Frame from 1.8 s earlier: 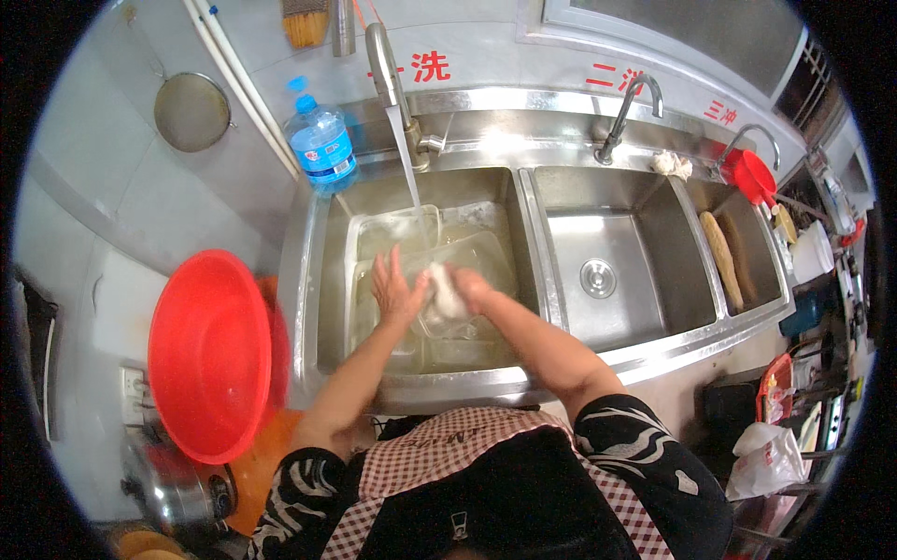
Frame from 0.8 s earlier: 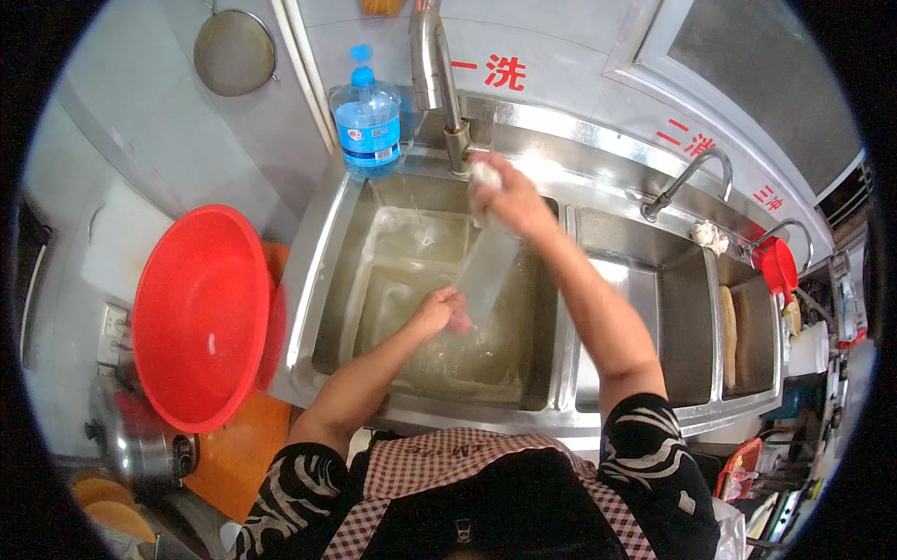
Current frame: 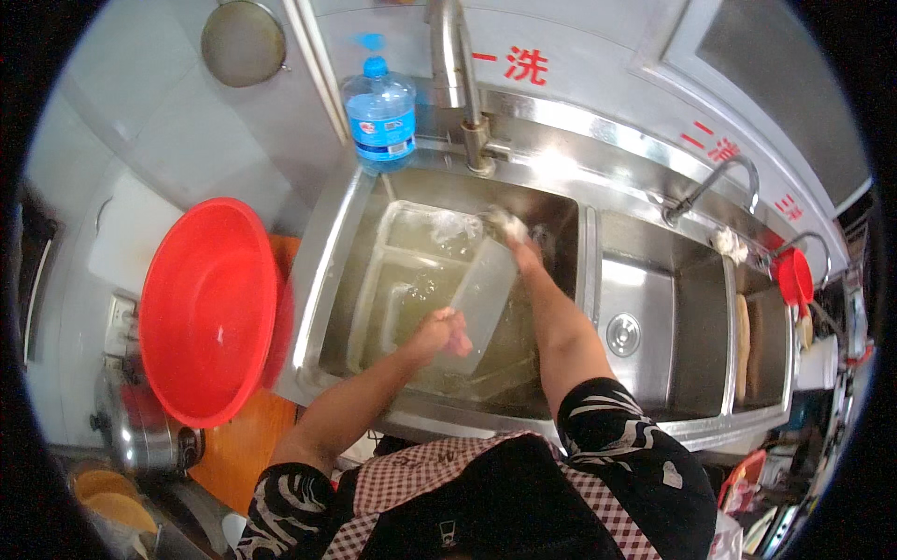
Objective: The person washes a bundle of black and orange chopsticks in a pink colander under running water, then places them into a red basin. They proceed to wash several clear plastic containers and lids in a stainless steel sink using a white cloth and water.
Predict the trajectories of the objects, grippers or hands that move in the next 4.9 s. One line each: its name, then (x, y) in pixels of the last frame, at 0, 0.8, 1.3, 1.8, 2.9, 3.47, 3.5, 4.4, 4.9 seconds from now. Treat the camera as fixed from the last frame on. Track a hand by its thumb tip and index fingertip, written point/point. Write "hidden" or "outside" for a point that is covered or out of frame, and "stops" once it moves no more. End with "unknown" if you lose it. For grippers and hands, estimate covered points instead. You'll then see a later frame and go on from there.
white cloth: (507, 227) (500, 264) (486, 234) (462, 278) (501, 302) (487, 299) (493, 302) hidden hidden
clear plastic container: (479, 300) (486, 296) (485, 301) (466, 343) (460, 304) (454, 287) (461, 299) (491, 262) (463, 279)
left hand: (460, 313)/(463, 323) (468, 305)/(472, 313) (471, 331)/(472, 322) (474, 323)/(483, 304) (458, 305)/(472, 324) (448, 304)/(455, 321) (451, 313)/(457, 327) (460, 287)/(464, 270) (460, 290)/(460, 284)
right hand: (509, 233)/(512, 231) (468, 289)/(469, 266) (491, 241)/(489, 251) (461, 323)/(457, 302) (531, 253)/(490, 264) (488, 280)/(486, 286) (491, 277)/(491, 285) (530, 327)/(549, 264) (547, 343)/(498, 318)

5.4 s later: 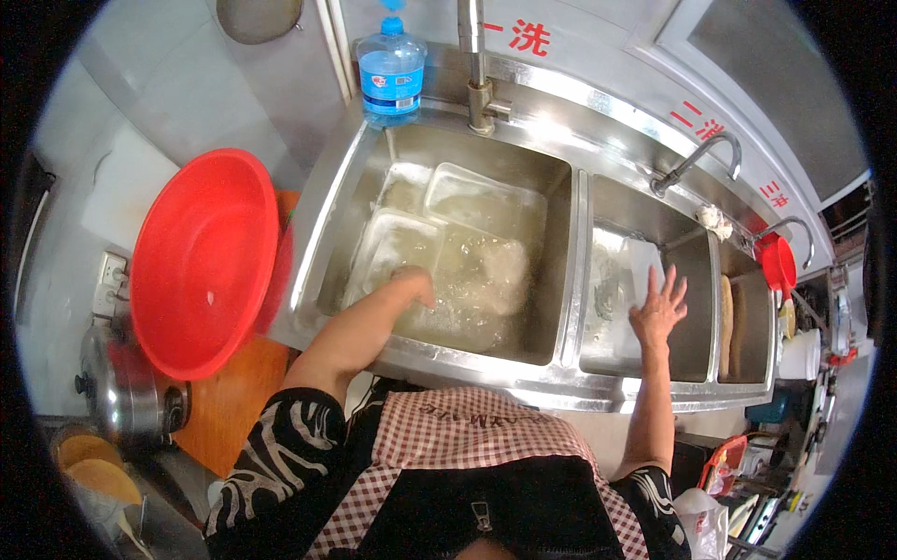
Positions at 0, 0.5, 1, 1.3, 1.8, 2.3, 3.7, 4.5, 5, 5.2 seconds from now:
white cloth: (502, 273) (483, 268) (391, 271) (394, 230) (432, 212) (401, 231) (442, 240) (460, 244) (450, 245) (463, 261)
deep clear plastic container: (395, 259) (401, 261) (397, 235) (392, 237) (410, 259) (398, 271) (431, 276) (418, 258) (412, 251) (423, 249)
left hand: (425, 301)/(416, 302) (391, 264)/(394, 269) (402, 250)/(414, 250) (397, 274)/(398, 276) (416, 221)/(418, 223) (426, 273)/(432, 258) (401, 256)/(389, 270) (352, 234)/(360, 237) (347, 245)/(363, 251) (354, 238)/(365, 246)
right hand: (648, 305)/(655, 267) (484, 279)/(486, 274) (400, 284)/(391, 255) (398, 221)/(392, 204) (432, 203)/(433, 206) (413, 273)/(405, 260) (449, 244)/(448, 239) (433, 261)/(447, 247) (450, 220)/(450, 212) (469, 222)/(470, 217)

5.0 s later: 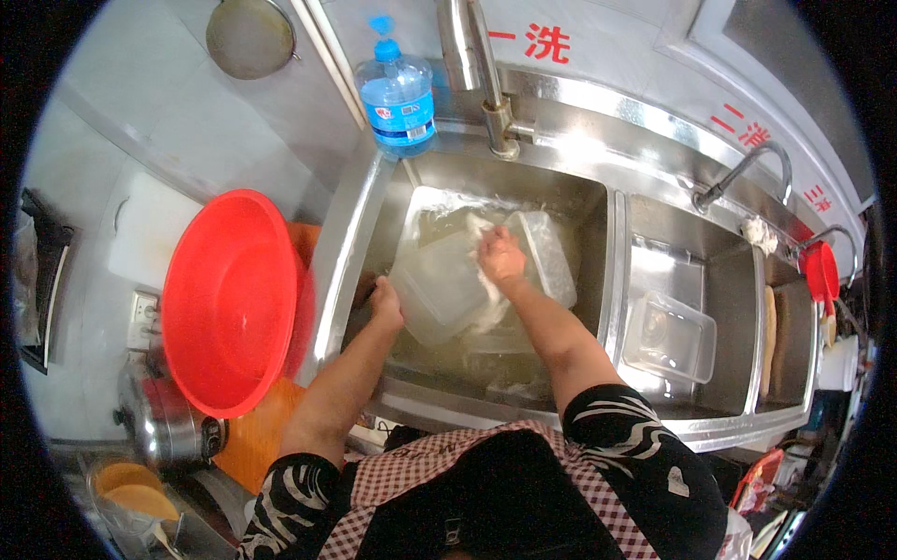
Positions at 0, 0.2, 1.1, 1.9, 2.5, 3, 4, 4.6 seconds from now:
white cloth: (486, 273) (501, 287) (529, 267) (497, 265) (472, 264) (481, 272) (499, 283) (496, 288)
deep clear plastic container: (444, 286) (455, 284) (478, 278) (462, 242) (490, 240) (495, 261) (500, 257) (489, 255)
left hand: (379, 274)/(397, 279) (386, 268)/(399, 274) (490, 271)/(481, 262) (441, 288)/(448, 292) (447, 251)/(430, 239) (440, 278)/(428, 251) (452, 276)/(433, 247) (441, 268)/(424, 249)
right hand: (485, 246)/(486, 237) (507, 245)/(507, 239) (528, 272)/(534, 262) (513, 287)/(523, 283) (486, 234)/(484, 238) (488, 289)/(480, 286) (461, 296)/(460, 286) (462, 303)/(454, 286)

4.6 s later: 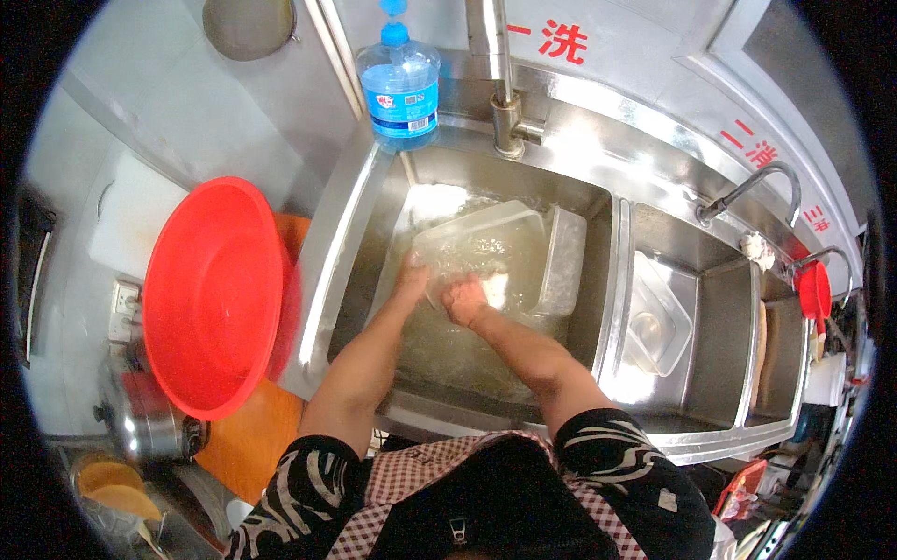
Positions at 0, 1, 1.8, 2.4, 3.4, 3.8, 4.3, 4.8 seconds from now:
white cloth: (486, 290) (477, 271) (486, 270) (481, 277) (469, 302) (472, 284) (454, 306) hidden
deep clear plastic container: (479, 255) (461, 255) (447, 231) (453, 225) (457, 251) (459, 247) (477, 274) (471, 260)
left hand: (430, 267)/(413, 247) (430, 282)/(399, 241) (441, 263)/(400, 230) (445, 287)/(421, 266) (426, 297)/(401, 259) (425, 275)/(390, 235) (437, 281)/(417, 219) (447, 263)/(405, 220)
right hand: (450, 304)/(443, 286) (427, 315)/(421, 284) (459, 312)/(455, 292) (447, 316)/(440, 292) (437, 332)/(426, 316) (454, 320)/(445, 308) (464, 327)/(448, 306) (426, 269)/(421, 243)

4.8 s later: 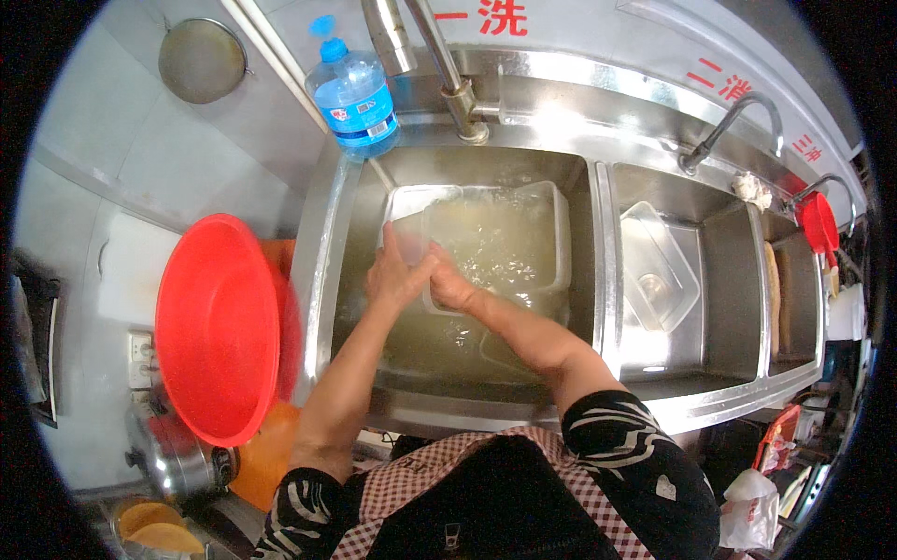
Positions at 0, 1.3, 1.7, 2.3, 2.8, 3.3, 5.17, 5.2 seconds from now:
white cloth: hidden (427, 261) (485, 288) (435, 298) (449, 276) (486, 320) (469, 278) (466, 276)
deep clear plastic container: (455, 252) (438, 274) (439, 274) (431, 274) (437, 273) (440, 282) (420, 212) (418, 213)
left hand: (431, 259)/(385, 226) (401, 271)/(376, 252) (405, 272)/(379, 247) (394, 266)/(374, 246) (405, 269)/(382, 246) (394, 265)/(372, 249) (399, 271)/(350, 243) (400, 268)/(349, 239)
right hand: (415, 269)/(406, 245) (447, 280)/(422, 257) (462, 281)/(462, 270) (394, 288)/(385, 280) (465, 284)/(456, 260) (496, 299)/(499, 296) (469, 271)/(471, 260) (468, 277)/(473, 262)

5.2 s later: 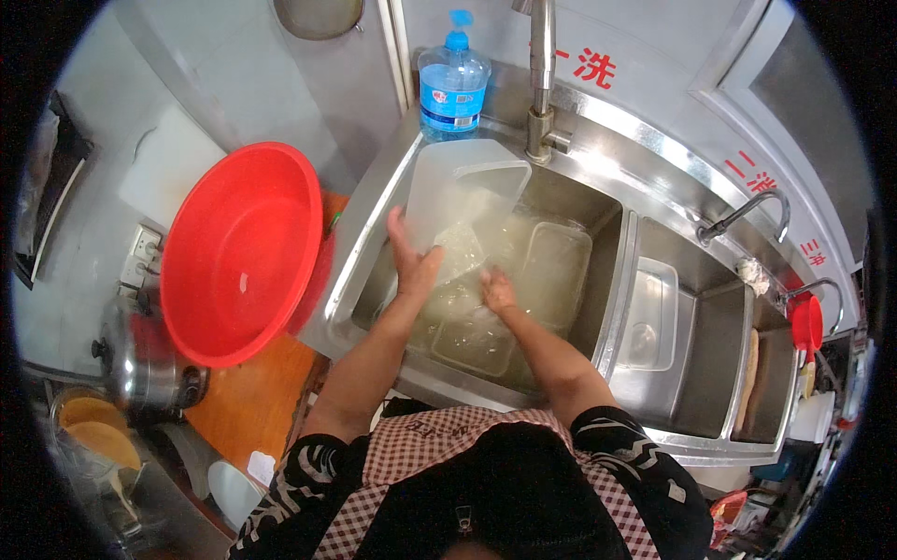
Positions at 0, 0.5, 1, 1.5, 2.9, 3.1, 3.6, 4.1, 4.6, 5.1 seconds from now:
white cloth: (485, 276) (448, 272) (483, 273) (511, 239) (522, 309) (522, 309) (517, 270) (527, 254) (555, 255) (524, 284)
deep clear plastic container: (465, 206) (435, 197) (455, 194) (462, 193) (550, 204) (669, 277) (642, 310) stops
shallow clear plastic container: (554, 273) (554, 273) (554, 273) (554, 273) (554, 273) (554, 273) (554, 273) (543, 273) (499, 260) (510, 243)
left hand: (437, 248)/(400, 209) (430, 247)/(391, 221) (464, 257)/(422, 224) (469, 273)/(428, 232) (511, 292)/(485, 216) (475, 281)/(460, 246) (499, 324)/(483, 330) (478, 308)/(474, 305) (442, 256)/(449, 240) (471, 265)/(480, 245)
right hand: (478, 281)/(486, 269) (446, 269)/(446, 270) (473, 270)/(492, 257) (504, 234)/(519, 229) (561, 266)/(567, 247) (696, 336)/(695, 325) (522, 270)/(518, 258) (532, 235)/(526, 232) (518, 245)/(515, 247) (478, 306)/(478, 282)

